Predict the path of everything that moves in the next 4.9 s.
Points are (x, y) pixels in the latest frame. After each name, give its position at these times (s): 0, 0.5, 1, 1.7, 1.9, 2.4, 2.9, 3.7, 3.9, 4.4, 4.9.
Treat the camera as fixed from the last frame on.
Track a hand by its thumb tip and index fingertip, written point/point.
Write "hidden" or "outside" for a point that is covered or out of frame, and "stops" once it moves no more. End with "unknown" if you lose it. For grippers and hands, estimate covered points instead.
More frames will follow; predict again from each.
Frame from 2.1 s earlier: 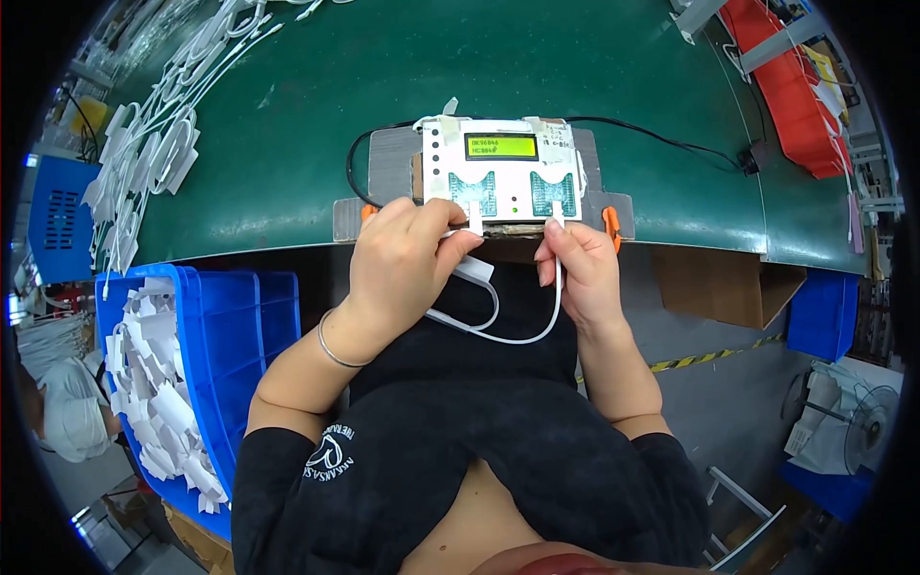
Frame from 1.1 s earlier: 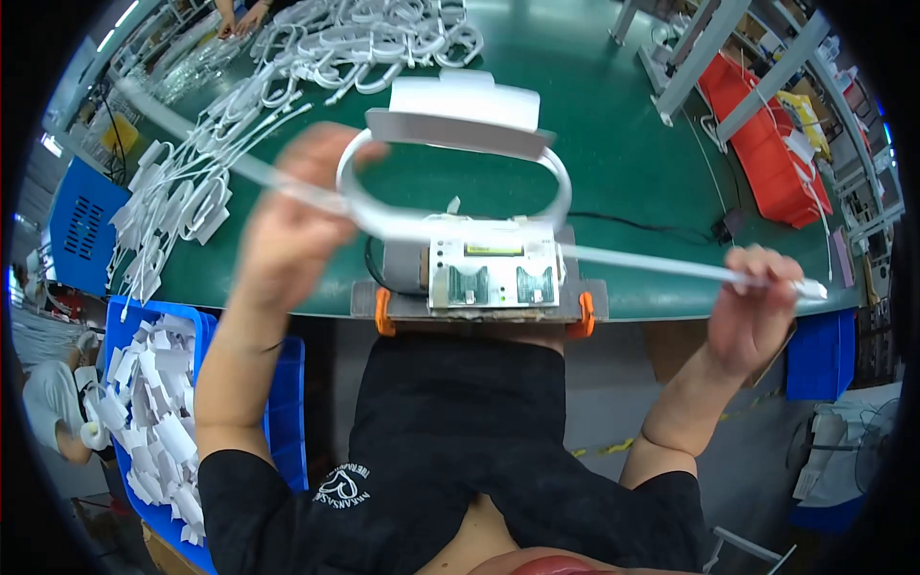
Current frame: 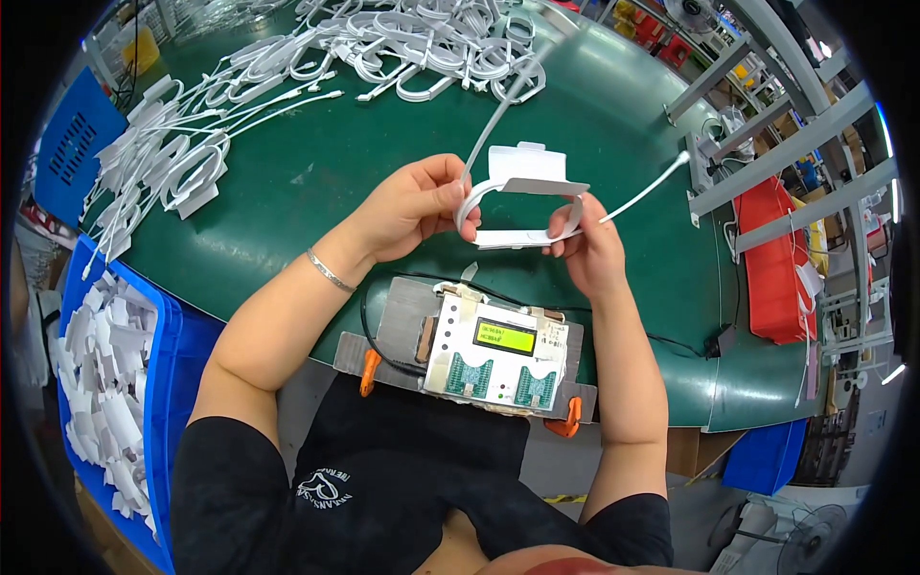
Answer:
white coiled cable with paper sleeve: (522, 206) (509, 237) (507, 249) (507, 248) (505, 226) (510, 213) (486, 239) (479, 257) stops
left hand: (458, 178)/(459, 186) (460, 223)/(498, 214) (463, 265)/(483, 263) (457, 267)/(478, 266) (472, 249)/(487, 245) (496, 248)/(511, 238) (457, 252)/(467, 254) (469, 229)/(469, 222) stops
right hand: (590, 199)/(554, 188) (576, 228)/(558, 215) (563, 243)/(555, 226) (567, 248)/(563, 230) (611, 196)/(610, 186) (492, 286)/(477, 266) (508, 252)/(501, 237) (505, 233)/(504, 228) (501, 236)/(499, 233) stops

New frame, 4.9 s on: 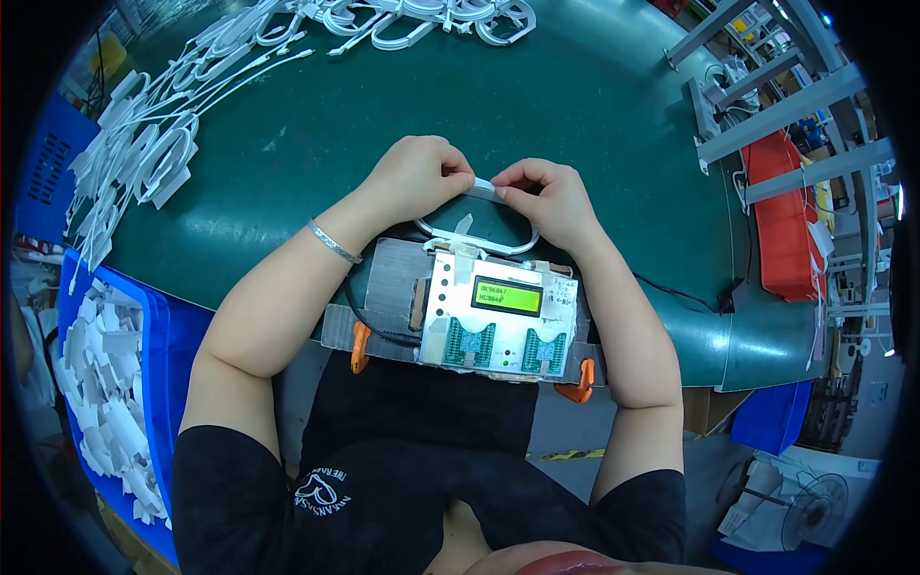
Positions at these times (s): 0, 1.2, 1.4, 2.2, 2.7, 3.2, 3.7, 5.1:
white coiled cable with paper sleeve: hidden hidden hidden hidden (132, 179) (231, 172) (484, 441) (446, 408)
left hand: (466, 182)/(463, 177) (450, 182)/(468, 175) (430, 177)/(443, 160) (365, 155)/(371, 127) (152, 167)/(151, 160) (251, 231)/(274, 162) (305, 397)/(322, 385) (440, 372)/(438, 379)
right hand: (501, 191)/(499, 185) (509, 201)/(500, 186) (515, 191)/(502, 171) (513, 199)/(507, 167) (522, 192)/(517, 164) (551, 371)/(508, 289) (698, 404)/(686, 381) (540, 372)/(511, 392)

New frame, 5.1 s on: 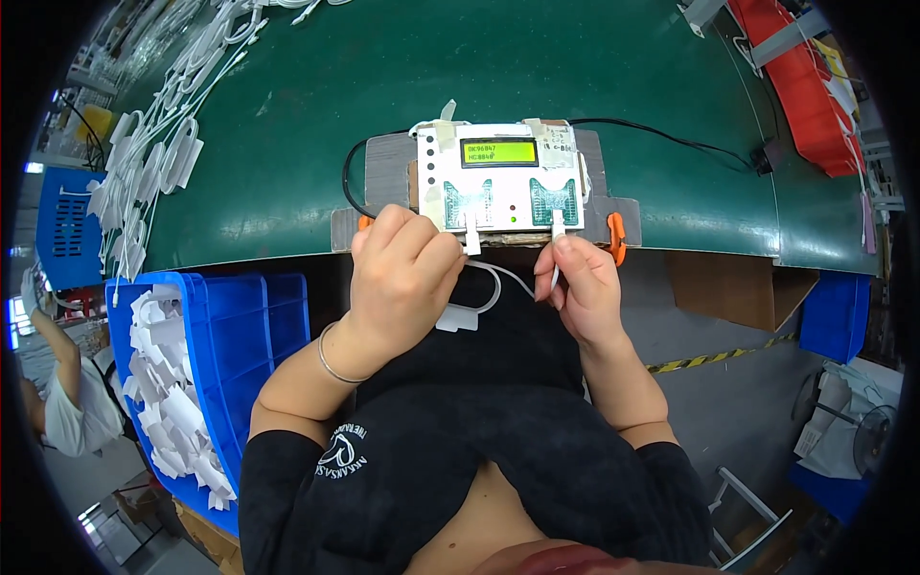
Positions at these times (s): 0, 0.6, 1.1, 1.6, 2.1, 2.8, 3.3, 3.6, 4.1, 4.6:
white coiled cable with paper sleeve: (467, 293) (459, 304) (490, 215) (456, 6) (457, 28) (466, 61) (436, 38) (440, 74) (442, 83) (464, 104)
left hand: (454, 255)/(448, 258) (457, 244)/(447, 243) (290, 187)/(303, 42) (425, 34)/(427, 40) (379, 23)/(382, 24) (444, 84)/(464, 83) (434, 59)/(452, 51) (419, 95)/(432, 97) (421, 78)/(435, 68) (443, 77)/(441, 78)
right hand: (564, 239)/(539, 269) (562, 240)/(539, 262) (789, 142)/(779, 118) (542, 2)/outside (541, 18)/(508, 17) outside (459, 127)/(434, 112) (479, 83)/(461, 63) (475, 70)/(464, 56) (480, 72)/(474, 68)

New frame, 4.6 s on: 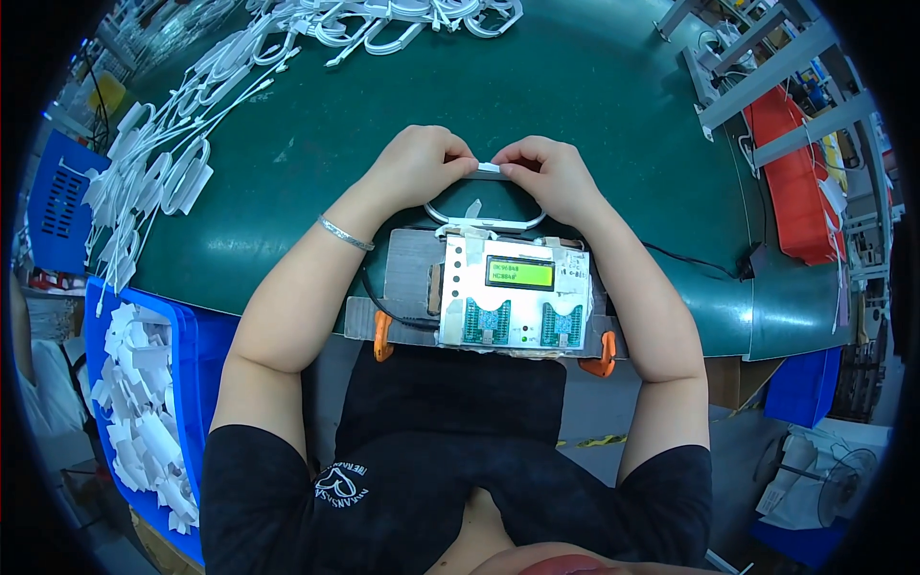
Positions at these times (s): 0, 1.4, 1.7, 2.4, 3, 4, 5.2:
white coiled cable with paper sleeve: (185, 177) (185, 177) (185, 177) (185, 177) (185, 177) (185, 177) (344, 219)
left hand: (471, 167)/(468, 166) (284, 243)/(276, 217) (281, 249)/(275, 227) (284, 245)/(278, 228) unknown
right hand: (507, 167)/(500, 161) (525, 168)/(520, 139) (526, 171)/(522, 146) (540, 163)/(533, 138) (540, 161)/(534, 135) (538, 163)/(533, 138) (569, 395)/(537, 309)

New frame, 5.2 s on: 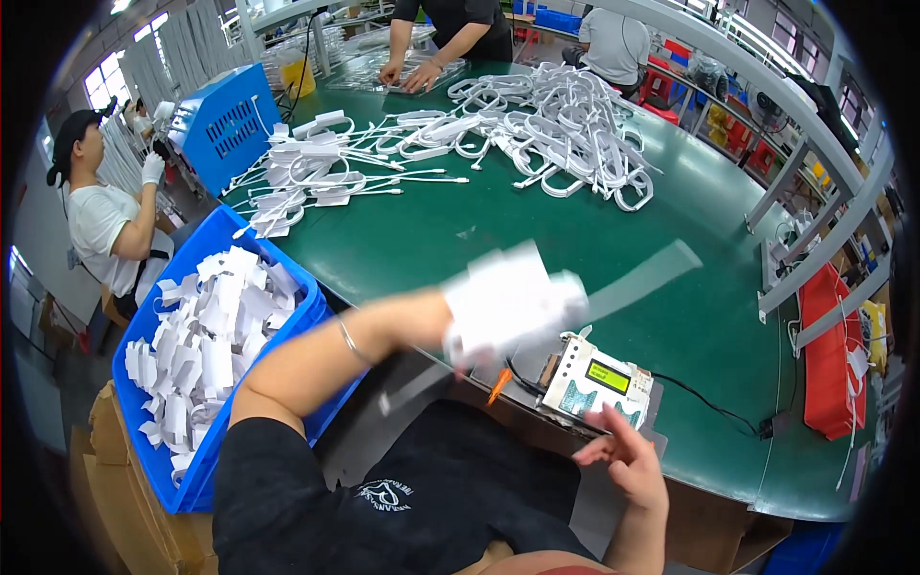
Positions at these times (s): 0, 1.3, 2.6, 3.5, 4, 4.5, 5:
white coiled cable with paper sleeve: (510, 305) (536, 454) (530, 449) (514, 453) (539, 466) (547, 323) (629, 259)
left hand: (493, 353)/(526, 316) (549, 434)/(549, 429) (436, 418)/(435, 412) (460, 431)/(463, 423) (545, 424)/(542, 420) (492, 298)/(512, 256) (599, 282)/(618, 270)
right hand: (619, 472)/(611, 413) (615, 450)/(595, 473) (618, 446)/(595, 467) (581, 476)/(576, 478) (573, 502)/(566, 512) (789, 457)/(775, 440) (681, 290)/(655, 276)

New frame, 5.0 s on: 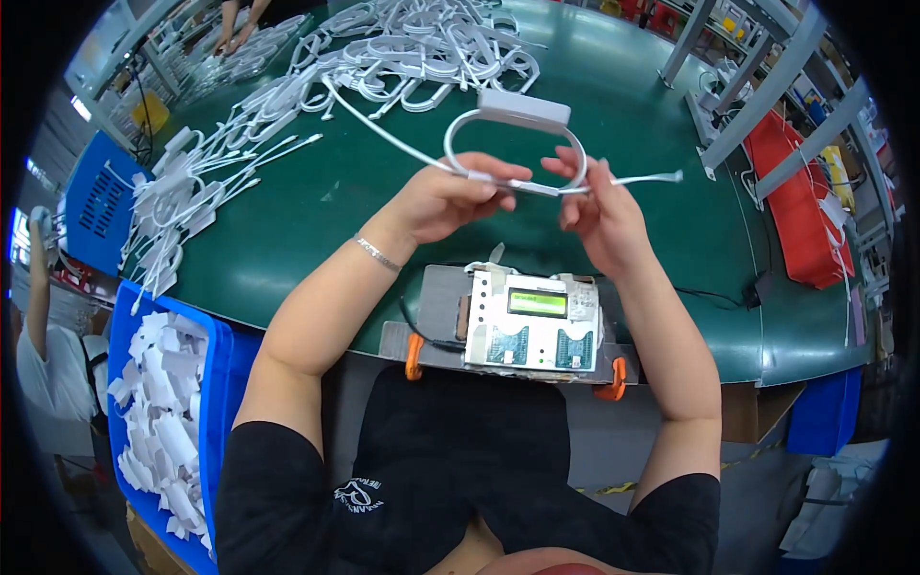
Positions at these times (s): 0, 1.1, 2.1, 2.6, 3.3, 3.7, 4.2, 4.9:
white coiled cable with paper sleeve: (515, 147) (534, 199) (504, 217) (510, 231) (515, 242) (507, 225) hidden hidden
white coiled cable with paper sleeve: hidden hidden hidden hidden hidden hidden (210, 203) (296, 169)
left hand: (486, 187)/(508, 164) (509, 223)/(518, 225) (486, 230)/(499, 232) (493, 205)/(499, 201) (498, 213)/(503, 205) (475, 210)/(488, 186) (242, 188)/(239, 178) (312, 168)/(313, 154)
right hand: (597, 165)/(561, 156) (614, 153)/(614, 152) (529, 230)/(517, 213) (531, 208)/(529, 202) (530, 222)/(520, 213) (555, 207)/(539, 186) (546, 209)/(539, 174) (535, 233)/(526, 189)

